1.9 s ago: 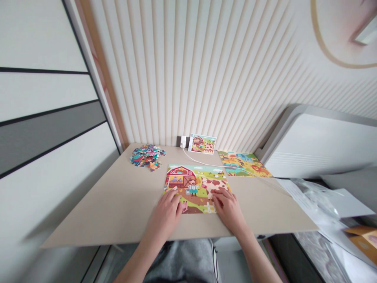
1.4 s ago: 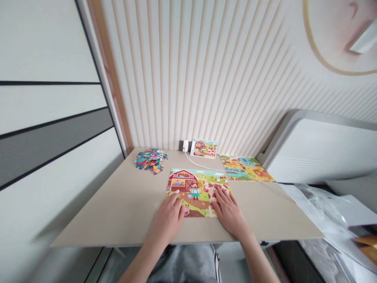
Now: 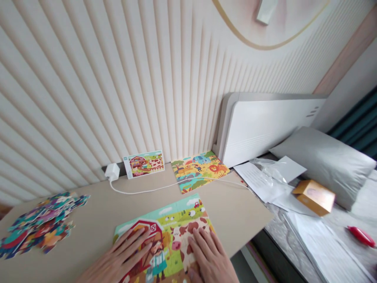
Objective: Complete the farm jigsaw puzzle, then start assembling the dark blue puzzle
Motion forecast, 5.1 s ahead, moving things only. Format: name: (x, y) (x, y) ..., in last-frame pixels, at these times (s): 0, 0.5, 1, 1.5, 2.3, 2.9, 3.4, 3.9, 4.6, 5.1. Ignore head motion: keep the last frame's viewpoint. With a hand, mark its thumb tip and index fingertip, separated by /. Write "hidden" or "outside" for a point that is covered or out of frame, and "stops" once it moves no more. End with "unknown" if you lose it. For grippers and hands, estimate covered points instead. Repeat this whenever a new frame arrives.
assembled farm jigsaw puzzle: (168, 245) (186, 233) (199, 221) (208, 218) (216, 215) (220, 214) stops
right hand: (191, 268)/(189, 238) (211, 254)/(206, 227) (224, 232)/(219, 208) (225, 221)/(223, 200) (226, 213)/(226, 197) (222, 211)/(222, 194) (226, 209)/(225, 192) (223, 209)/(224, 192) (210, 212)/(209, 194) (206, 212)/(203, 197)

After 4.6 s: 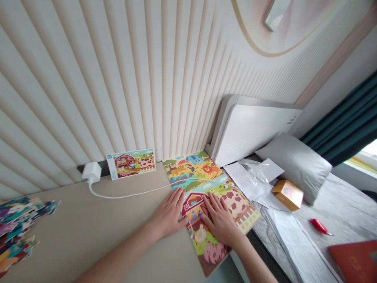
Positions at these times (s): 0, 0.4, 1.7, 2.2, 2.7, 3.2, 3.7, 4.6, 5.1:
left hand: (189, 217)/(189, 193) (190, 217)/(187, 193) (193, 282)/(202, 248) outside outside outside (7, 273)/(24, 251) (52, 260)/(67, 256) (58, 260)/(70, 259)
right hand: (205, 215)/(204, 197) (201, 216)/(198, 200) (209, 236)/(209, 214) outside (124, 279)/(111, 276) outside (94, 258)/(86, 258) (85, 241)/(75, 245) (87, 241)/(75, 247)

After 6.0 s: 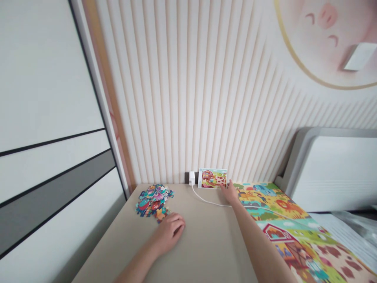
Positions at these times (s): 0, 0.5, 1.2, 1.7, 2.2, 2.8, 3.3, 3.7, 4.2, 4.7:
stack of puzzle picture cards: (213, 178) (219, 179) (199, 198) (200, 197) (189, 212) (197, 213) (194, 214) (194, 216) (226, 192) (214, 182)
left hand: (183, 226)/(186, 230) (182, 222)/(186, 205) (177, 216)/(175, 199) (175, 212)/(174, 199) (158, 206)/(170, 198) (173, 212)/(170, 199) (169, 209)/(177, 201) (178, 214)/(178, 203) (155, 204)/(149, 193) (158, 206)/(154, 194)
right hand: (222, 185)/(227, 181) (230, 191)/(228, 193) (211, 208)/(212, 198) (212, 211)/(219, 195) (214, 217)/(206, 222) (224, 210)/(212, 209) (213, 207)/(212, 202) (208, 210)/(210, 220) (240, 195)/(238, 198) (225, 183)/(226, 187)

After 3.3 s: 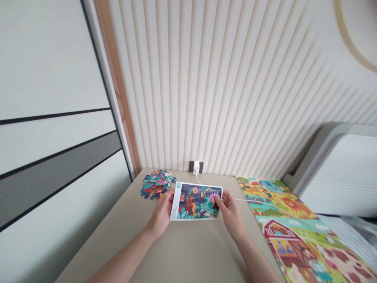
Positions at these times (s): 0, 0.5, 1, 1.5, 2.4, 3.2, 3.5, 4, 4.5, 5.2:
stack of puzzle picture cards: (197, 202) (196, 203) (230, 184) (219, 173) hidden (214, 172) stops
pile of dark blue puzzle pieces: (157, 184) (157, 184) (157, 184) (158, 185) (159, 185) (159, 186) (166, 194) (173, 202) (176, 206) (186, 222)
left hand: (173, 194)/(180, 188) (181, 200)/(181, 190) (159, 188)/(154, 177) (161, 190)/(159, 179) (162, 190)/(158, 179) (161, 188)/(159, 182) (163, 187)/(162, 188) (165, 176)/(162, 170) (176, 190)/(179, 185) (189, 210)/(192, 199)
right hand: (217, 197)/(216, 193) (211, 200)/(212, 209) (246, 188)/(243, 191) (230, 175)/(231, 180) unknown

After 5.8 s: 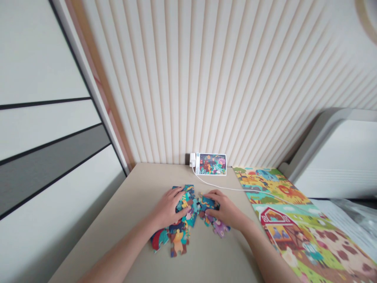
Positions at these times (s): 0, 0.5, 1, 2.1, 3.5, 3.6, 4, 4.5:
pile of dark blue puzzle pieces: (188, 215) (190, 217) (190, 219) (195, 231) (193, 233) stops
left hand: (188, 209)/(189, 192) (187, 206)/(192, 193) (186, 212)/(187, 189) (190, 214)/(200, 204) (182, 208)/(184, 204) (183, 209)/(186, 203) (187, 214)/(189, 202) (187, 214)/(193, 197)
right hand: (208, 211)/(203, 196) (219, 195)/(216, 183) (213, 204)/(208, 194) (210, 207)/(207, 196) (201, 218)/(200, 213) (200, 223)/(196, 211) (196, 230)/(192, 211) (196, 226)/(194, 215)

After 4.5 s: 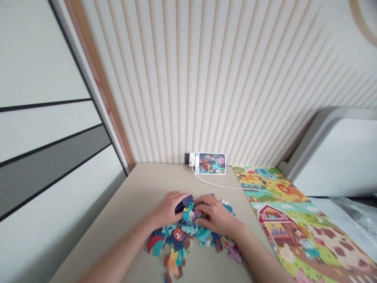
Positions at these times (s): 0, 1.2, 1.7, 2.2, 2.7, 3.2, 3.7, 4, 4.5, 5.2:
dark blue jigsaw piece: (187, 201) (183, 192) (188, 198) (189, 200) (191, 203) (193, 199) (191, 196) (193, 198) (191, 195) (187, 192)
left hand: (187, 212)/(192, 196) (182, 199)/(185, 182) (186, 208)/(190, 189) (188, 211)/(192, 191) (188, 212)/(190, 191) (188, 208)/(189, 193) (186, 204)/(188, 190) (187, 207)/(189, 192) (186, 203)/(188, 190) (183, 199)/(184, 187)
right hand: (196, 223)/(193, 213) (201, 205)/(199, 205) (201, 204)/(198, 207) (199, 208)/(197, 209) (200, 207)/(200, 210) (200, 205)/(200, 210) (201, 204)/(198, 205) (200, 205)/(199, 207) (207, 200)/(205, 200) (204, 202)/(204, 203)

